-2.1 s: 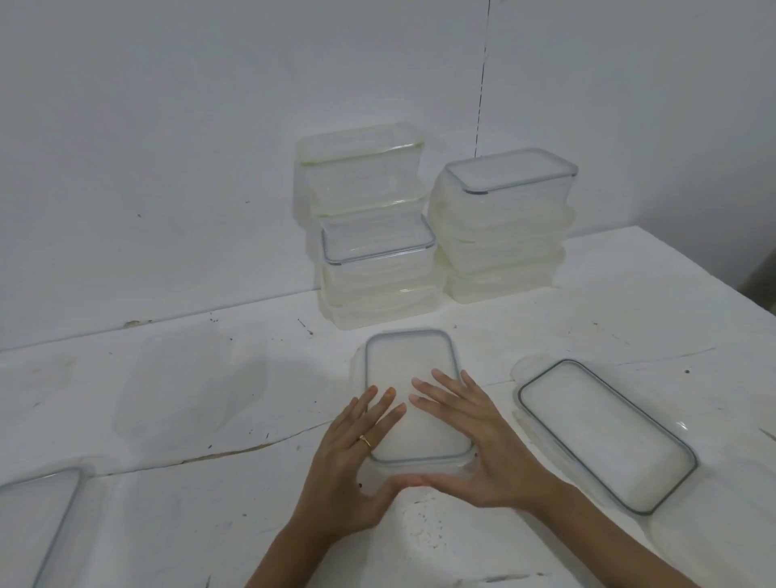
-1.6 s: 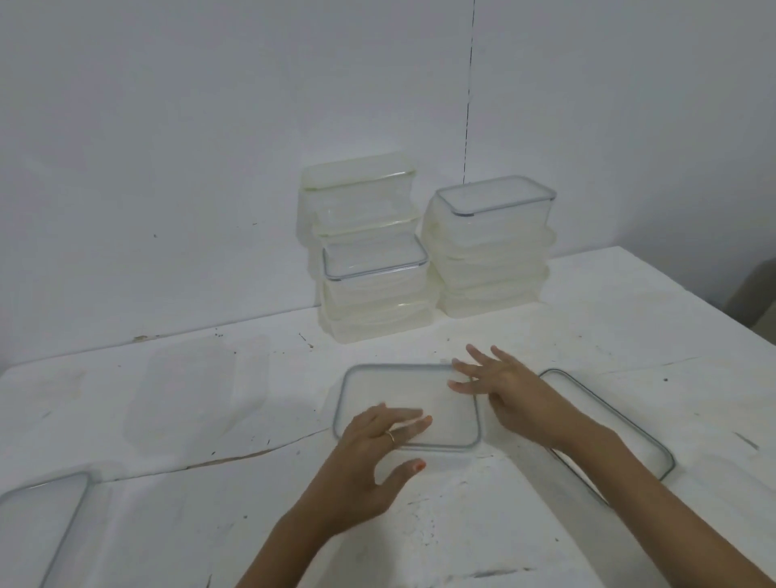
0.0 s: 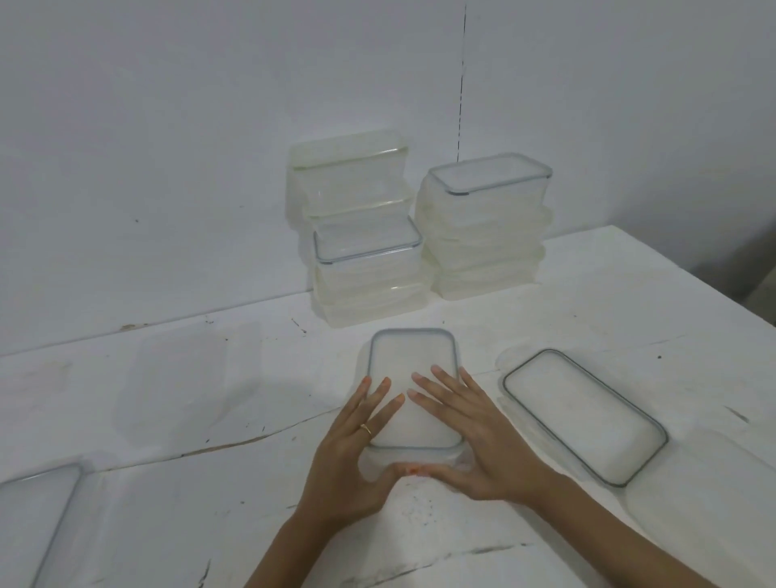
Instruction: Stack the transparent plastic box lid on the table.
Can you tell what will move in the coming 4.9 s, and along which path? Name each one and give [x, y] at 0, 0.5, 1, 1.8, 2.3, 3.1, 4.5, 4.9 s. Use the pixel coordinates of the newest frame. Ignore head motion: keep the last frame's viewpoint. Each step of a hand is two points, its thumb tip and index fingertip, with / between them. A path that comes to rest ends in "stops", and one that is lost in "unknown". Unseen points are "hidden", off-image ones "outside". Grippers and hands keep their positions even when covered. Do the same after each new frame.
clear plastic box with grey-rimmed lid: [415, 393] [413, 390] [422, 402] [513, 142] [496, 144] stops
clear plastic box: [709, 507] [709, 507] [709, 507] [709, 507] [709, 507] [709, 507] [606, 463] [433, 460]
left hand: [418, 452]/[399, 387] [443, 448]/[417, 396] [367, 393]/[345, 373] [459, 140]/[438, 132] [452, 124]/[433, 142] [568, 356]/[574, 351] [480, 390]/[497, 395] [354, 447]/[336, 393]
right hand: [411, 464]/[409, 384] [454, 449]/[426, 383] [479, 411]/[494, 375] [562, 131]/[567, 120] [560, 99]/[544, 115] outside [722, 432]/[704, 443] [495, 405]/[481, 397]

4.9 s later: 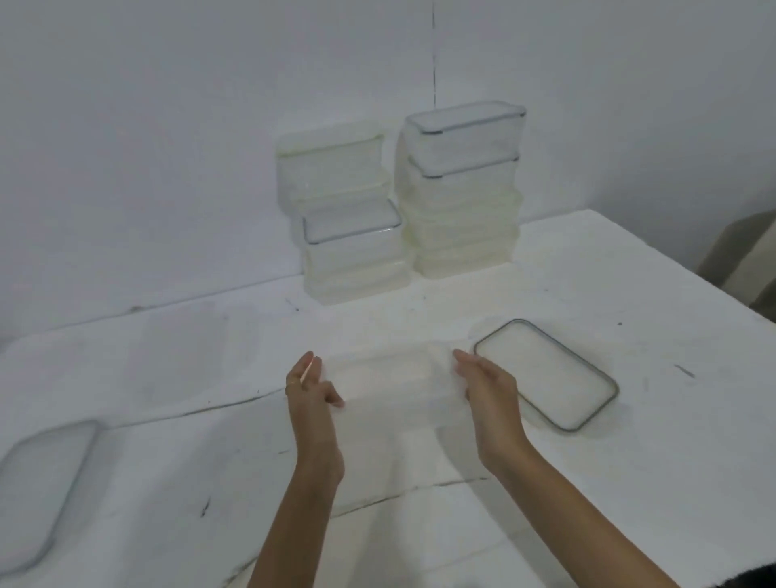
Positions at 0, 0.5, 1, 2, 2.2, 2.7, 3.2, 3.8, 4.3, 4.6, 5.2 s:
clear plastic box: [390, 390] [353, 408] [371, 389] [371, 389] [371, 389] [371, 389] [371, 389] [338, 405] [335, 402] [334, 402] [324, 388]
clear lid with grey seal: [546, 373] [546, 373] [546, 373] [522, 326] [487, 306] [379, 362] [359, 396] [366, 394] stops
left hand: [333, 396]/[319, 352] [312, 439]/[287, 376] [401, 304]/[403, 286] [474, 264]/[479, 265] [419, 245]/[433, 242] [310, 330]/[302, 321] [289, 377]/[282, 369] [294, 372]/[298, 364] [297, 373]/[302, 364] [291, 372]/[296, 363] [362, 448]/[343, 389]
right hand: [457, 359]/[446, 353] [424, 389]/[425, 356] [561, 359]/[558, 331] [624, 341]/[603, 353] [590, 317]/[538, 347] [442, 336]/[438, 318] [411, 359]/[407, 342] [419, 350]/[413, 341] [416, 342]/[401, 344] [415, 343]/[405, 339] [363, 448]/[361, 382]

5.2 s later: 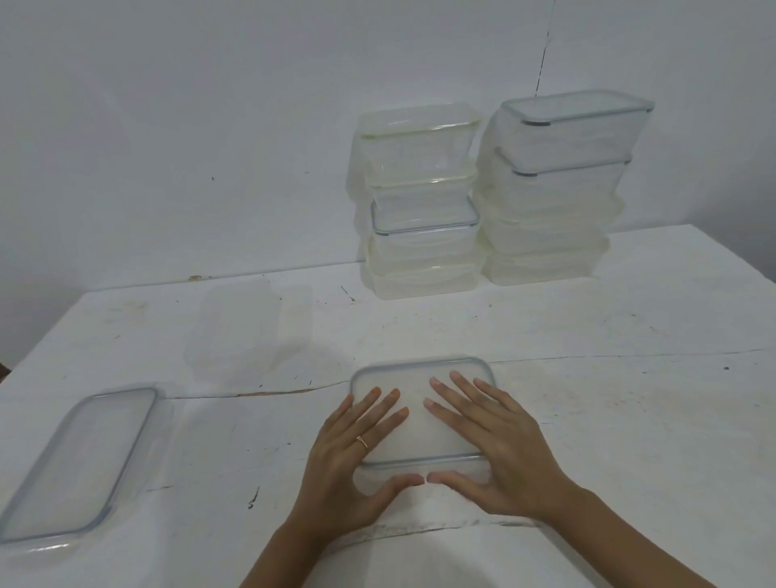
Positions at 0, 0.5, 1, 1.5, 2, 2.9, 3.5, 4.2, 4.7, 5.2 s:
clear plastic box: [424, 429] [436, 413] [441, 416] [444, 402] [439, 392] [444, 411] [437, 387] [454, 387] [450, 376] [450, 371]
clear lid with grey seal: [424, 411] [430, 387] [433, 386] [435, 374] [433, 377] [440, 389] [437, 377] [453, 367] [450, 362] [453, 359]
left hand: [423, 471]/[407, 403] [448, 447]/[449, 404] [449, 462]/[423, 369] [445, 442]/[424, 370] [442, 438]/[420, 373] [430, 448]/[411, 361] [443, 433]/[409, 364] [437, 431]/[430, 363] [436, 417]/[428, 368] [494, 432]/[492, 402]
right hand: [425, 472]/[426, 397] [500, 387]/[465, 363] [438, 467]/[434, 370] [435, 446]/[435, 371] [430, 445]/[432, 373] [456, 456]/[452, 357] [450, 429]/[457, 358] [446, 443]/[451, 363] [442, 428]/[452, 366] [529, 379]/[499, 344]

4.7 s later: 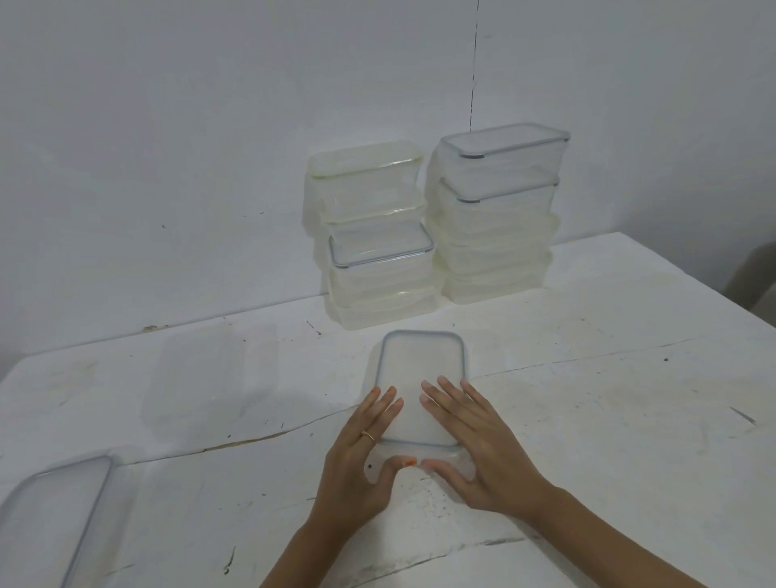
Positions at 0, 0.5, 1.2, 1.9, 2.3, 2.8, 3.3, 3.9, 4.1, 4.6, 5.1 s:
clear plastic box: [420, 402] [416, 391] [427, 392] [506, 140] [492, 146] [489, 146] [498, 126] stops
clear lid with grey seal: [420, 388] [422, 383] [439, 385] [544, 77] [522, 91] [513, 91] stops
clear plastic box: [209, 379] [209, 379] [209, 379] [209, 379] [209, 379] [209, 379] [209, 379] [209, 379] [209, 379] [196, 368] [242, 354]
left hand: [412, 445]/[400, 396] [468, 451]/[464, 422] [384, 379]/[359, 371] [475, 97]/[485, 98] [468, 96]/[471, 115] [464, 80]/[449, 111] [345, 182]/[356, 190] outside [12, 518]/[34, 505] [150, 413]/[147, 417] [181, 369]/[173, 364]
right hand: [419, 454]/[422, 390] [497, 393]/[465, 363] [497, 381]/[501, 360] [611, 67]/[602, 64] [578, 76]/[563, 89] [575, 57]/[542, 96] [537, 200]/[536, 181] [284, 370]/[258, 370] [257, 352]/[240, 348] [206, 317]/[211, 324] [281, 297]/[290, 301]

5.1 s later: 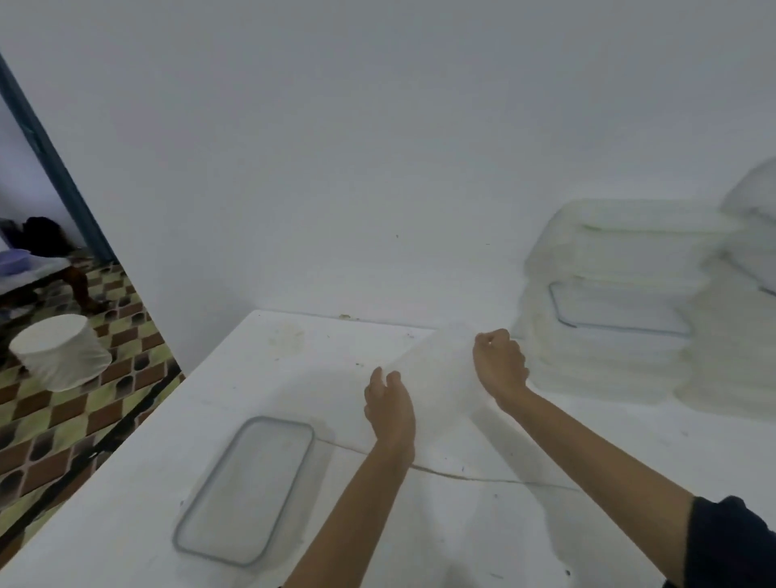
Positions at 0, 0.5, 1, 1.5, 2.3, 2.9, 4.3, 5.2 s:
clear plastic box: [439, 378] [619, 456] [720, 584] outside hidden hidden outside outside
clear lid with grey seal: [245, 490] [245, 490] [245, 490] [245, 490] [245, 490] [251, 489] [719, 574] [712, 579]
left hand: [390, 375]/[378, 365] [519, 416]/[545, 435] [618, 503]/[615, 489] [605, 530]/[609, 503] outside [195, 534]/[184, 535] [613, 489]/[612, 495] [602, 491]/[604, 477]
right hand: [488, 334]/[489, 338] [743, 433]/[701, 426] outside outside [324, 436]/[322, 428] [296, 438]/[297, 429] outside outside

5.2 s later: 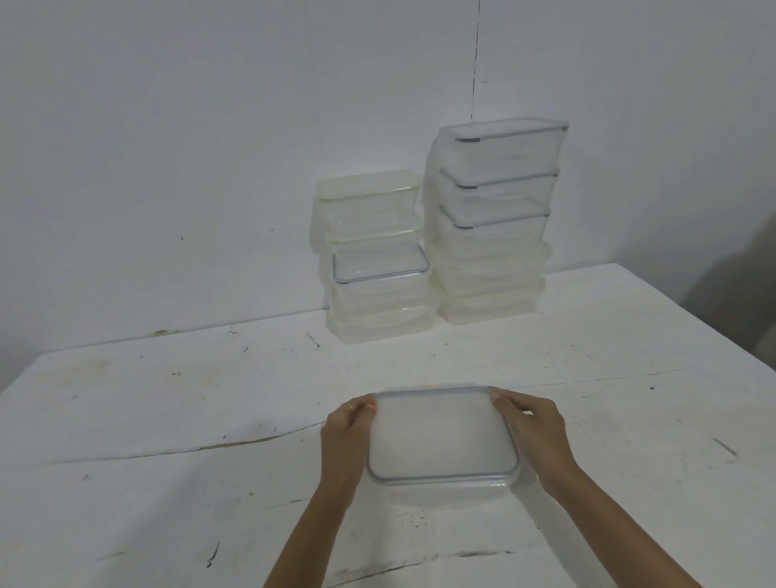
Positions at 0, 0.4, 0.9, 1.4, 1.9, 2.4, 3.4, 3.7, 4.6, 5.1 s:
clear plastic box: [443, 453] [440, 453] [437, 450] [438, 446] [434, 410] [432, 414] [419, 420] [413, 421] [424, 411] [423, 416]
clear lid with grey seal: [443, 434] [440, 433] [438, 434] [438, 431] [435, 398] [432, 398] [420, 406] [413, 406] [426, 398] [423, 401]
left hand: [367, 402]/[373, 392] [382, 392]/[373, 374] [437, 500]/[429, 415] [435, 491]/[425, 415] [452, 452]/[450, 412] [437, 466]/[418, 398] [414, 466]/[411, 390] [417, 458]/[402, 389] [450, 452]/[434, 412] [424, 463]/[413, 404]
right hand: [497, 394]/[488, 385] [495, 388]/[497, 370] [445, 507]/[438, 413] [438, 493]/[435, 421] [501, 402]/[461, 372] [433, 471]/[431, 394] [454, 414]/[448, 371] [417, 462]/[422, 386] [483, 400]/[447, 372] [423, 470]/[424, 403]

